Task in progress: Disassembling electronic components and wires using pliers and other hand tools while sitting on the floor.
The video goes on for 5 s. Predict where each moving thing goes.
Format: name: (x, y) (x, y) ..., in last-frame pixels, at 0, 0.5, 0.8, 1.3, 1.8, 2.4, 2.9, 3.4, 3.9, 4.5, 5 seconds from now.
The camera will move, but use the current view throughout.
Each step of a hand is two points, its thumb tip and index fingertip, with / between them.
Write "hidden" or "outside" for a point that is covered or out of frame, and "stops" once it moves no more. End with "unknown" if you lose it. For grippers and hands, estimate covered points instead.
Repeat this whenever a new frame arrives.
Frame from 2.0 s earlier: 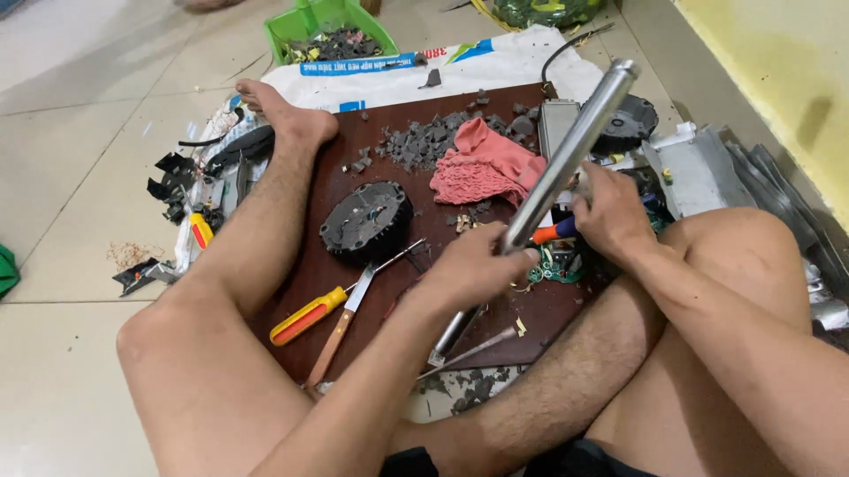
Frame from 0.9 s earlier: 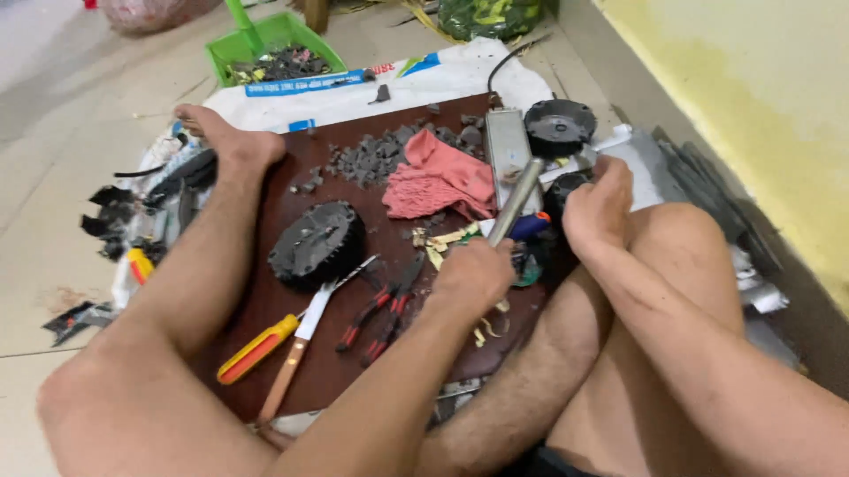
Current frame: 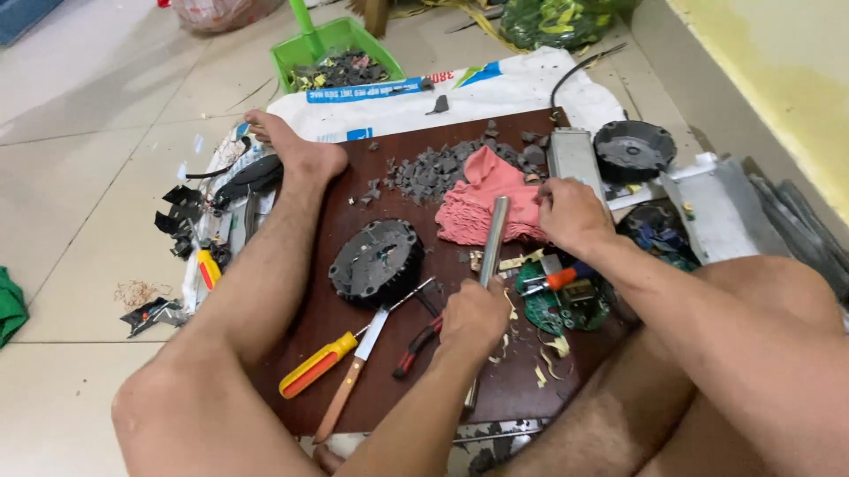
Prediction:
silver metal rod: (484, 291) (485, 280) (489, 287) (553, 265) (559, 253) (551, 262) (549, 262) (525, 234) (480, 247) stops
small copper coil transformer: (543, 196) (525, 174) (573, 166) (601, 209) hidden hidden hidden (574, 221) (539, 245) (527, 302) (534, 303)
left hand: (495, 279)/(478, 299) (497, 283)/(481, 305) (499, 282)/(481, 303) (563, 275)/(535, 292) (569, 264)/(544, 283) (566, 268)/(535, 286) (563, 268)/(536, 287) (536, 244)/(508, 257) (546, 267)/(524, 242) (527, 329)/(522, 306) (536, 324)/(525, 298)
right hand: (547, 201)/(542, 195) (540, 184)/(540, 175) (568, 175)/(572, 167) (590, 220)/(604, 212) (623, 225)/(640, 198) (660, 211)/(665, 186) (657, 216)/(656, 192) (594, 220)/(595, 200) (548, 248)/(551, 239) (547, 301)/(532, 304) (555, 297)/(538, 303)

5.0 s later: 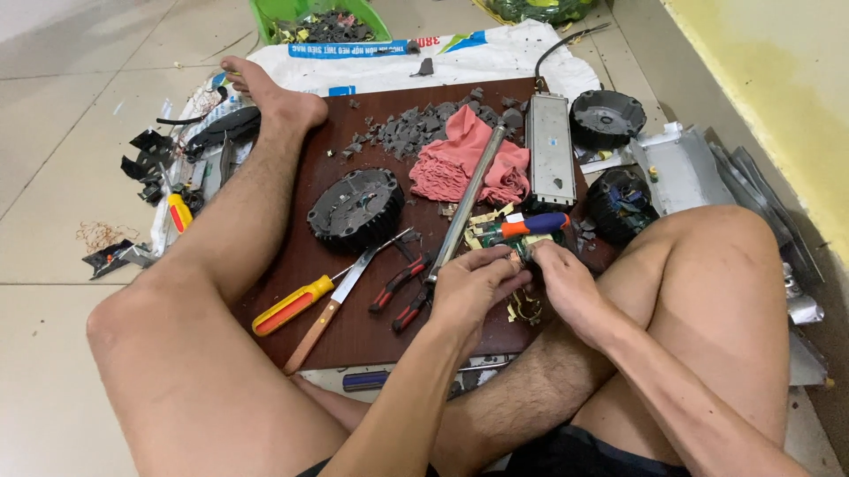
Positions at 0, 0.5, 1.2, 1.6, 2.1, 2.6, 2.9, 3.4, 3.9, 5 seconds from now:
small copper coil transformer: (516, 261) (495, 255) (507, 252) (511, 253) (503, 249) (517, 244) (514, 248) (519, 248) (510, 252) (508, 250)
left hand: (518, 271)/(509, 253) (500, 261)/(484, 249) (505, 263)/(511, 246) (507, 266)/(508, 256) (500, 256)/(498, 251) (514, 258)/(513, 236) (505, 265)/(510, 242) (510, 262)/(516, 244) (497, 252)/(499, 252) (503, 257)/(502, 244)
right hand: (536, 252)/(520, 260) (564, 226)/(564, 229) (523, 241)/(512, 244) (519, 251)/(509, 259) (541, 233)/(527, 231) (532, 237)/(524, 240) (514, 252)/(518, 236) (518, 252)/(520, 231) (509, 259)/(512, 241) (509, 263)/(517, 244)

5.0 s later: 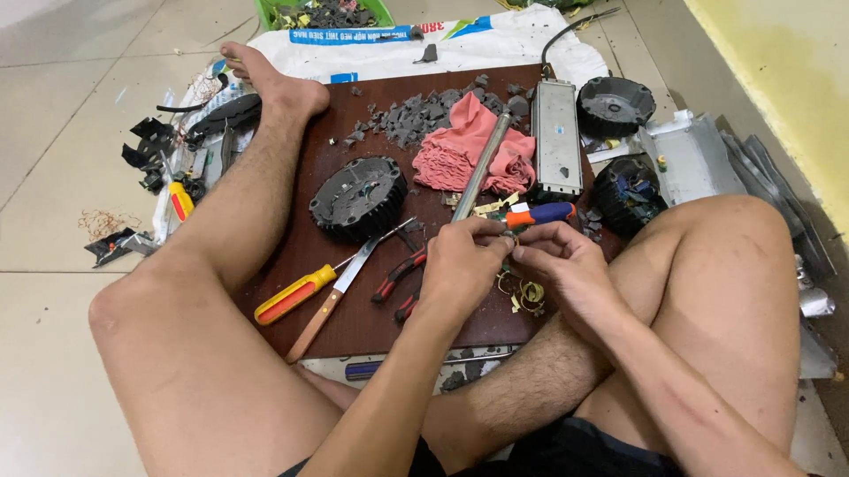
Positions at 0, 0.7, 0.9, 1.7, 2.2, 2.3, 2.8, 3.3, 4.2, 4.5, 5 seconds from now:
small copper coil transformer: (512, 241) (506, 253) (505, 251) (505, 247) (509, 252) (508, 249) (507, 247) (501, 250) (497, 254) (501, 248) (513, 243)
left hand: (507, 248)/(506, 235) (503, 257)/(505, 244) (496, 254)/(502, 243) (493, 242)/(496, 236) (502, 245)/(500, 246) (500, 242)/(499, 247) (520, 259)/(500, 235) (500, 266)/(503, 238) (492, 266)/(501, 242) (497, 246)/(490, 247) (513, 248)/(502, 237)
right hand: (513, 254)/(521, 235) (514, 268)/(515, 264) (519, 263)/(516, 258) (516, 248)/(511, 240) (520, 244)/(516, 246) (519, 243)/(515, 245) (522, 249)/(517, 241) (513, 261)/(515, 252) (509, 266)/(510, 257) (511, 253)/(507, 235) (517, 236)/(512, 244)

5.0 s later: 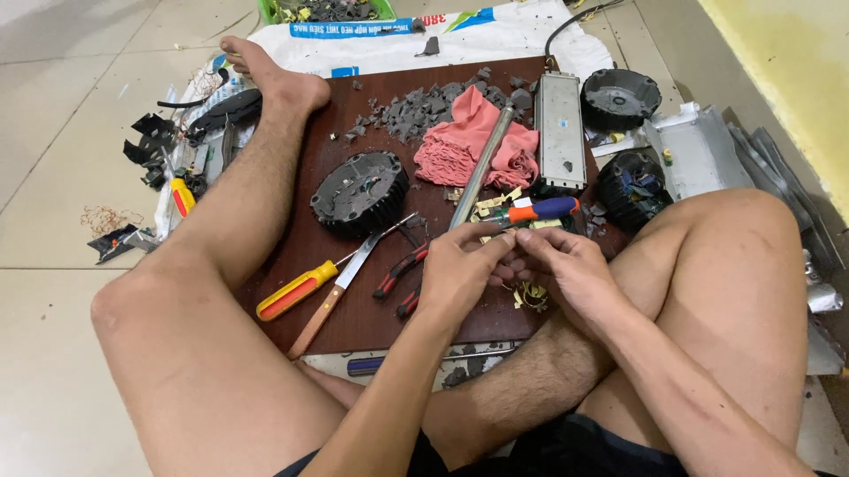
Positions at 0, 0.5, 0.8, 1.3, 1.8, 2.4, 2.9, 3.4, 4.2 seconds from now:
small copper coil transformer: (513, 238) (518, 242) (518, 238) (514, 235) (516, 233) (518, 236) (514, 232) (519, 247) (529, 247)
left hand: (513, 243)/(503, 232) (515, 250)/(503, 245) (512, 241)/(510, 248) (505, 233)/(509, 250) (508, 228)/(513, 249) (511, 233)/(507, 239) (504, 228)/(500, 234) (517, 246)/(502, 241) (519, 238)/(514, 247)
right hand: (518, 232)/(513, 240) (521, 231)/(516, 247) (534, 233)/(519, 238) (528, 238)/(515, 225) (526, 230)/(520, 229) (525, 229)/(523, 235) (526, 232)/(525, 232) (521, 246)/(520, 248) (539, 245)/(534, 260)

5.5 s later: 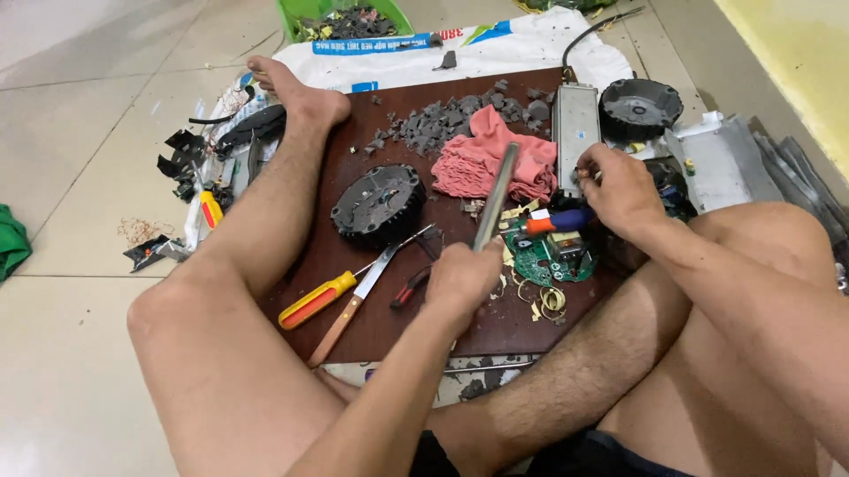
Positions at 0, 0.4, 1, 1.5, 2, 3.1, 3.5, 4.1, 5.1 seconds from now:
silver metal rod: (482, 242) (488, 249) (578, 169) (565, 232) (457, 240) (482, 250) stops
small copper coil transformer: (582, 174) (585, 172) (458, 162) (353, 153) hidden hidden hidden hidden (483, 215)
left hand: (499, 251)/(480, 268) (505, 268)/(482, 273) (592, 180)/(555, 190) (572, 253)/(537, 268) (466, 254)/(442, 265) (388, 175)/(371, 166) (394, 165)/(386, 167) (463, 169)/(465, 164) (494, 239)/(490, 208)
right hand: (586, 178)/(580, 167) (593, 181)/(597, 139) (682, 175)/(694, 151) (674, 186)/(676, 165) (532, 208)/(521, 200) (461, 197)/(452, 195) (457, 203)/(448, 201) (474, 203)/(473, 181) (512, 231)/(503, 205)

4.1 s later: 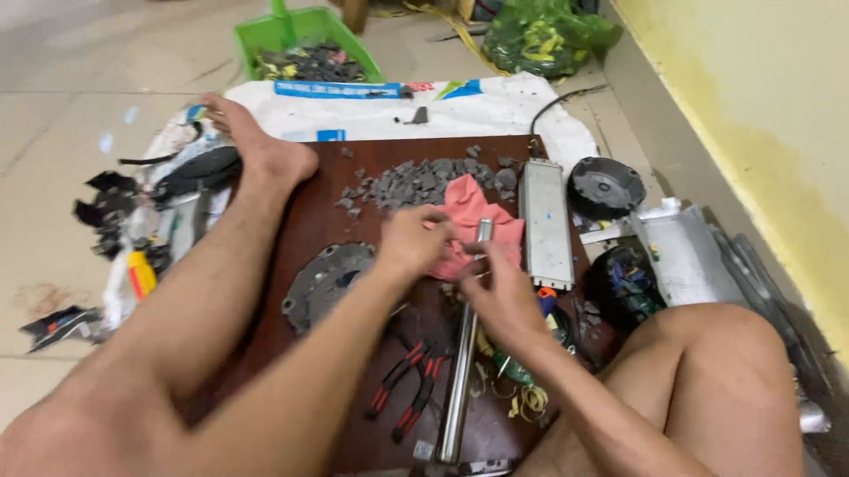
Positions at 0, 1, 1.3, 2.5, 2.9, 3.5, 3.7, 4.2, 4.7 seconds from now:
small copper coil transformer: hidden (510, 380) (520, 396) (537, 412) (535, 415) (534, 420) (536, 419) (528, 429) (533, 461)
left hand: (446, 232)/(448, 223) (495, 348)/(488, 306) (495, 355)/(488, 318) (507, 345)/(507, 323) (513, 354)/(510, 313) (513, 361)/(505, 316) (512, 365)/(508, 319) (507, 376)/(518, 336) (499, 384)/(521, 341)
right hand: (463, 282)/(461, 253) (516, 340)/(505, 308) (523, 349)/(516, 313) (521, 358)/(520, 330) (528, 356)/(522, 336) (535, 359)/(528, 344) (539, 355)/(535, 336) (538, 359)/(530, 342) (537, 347)/(522, 353)

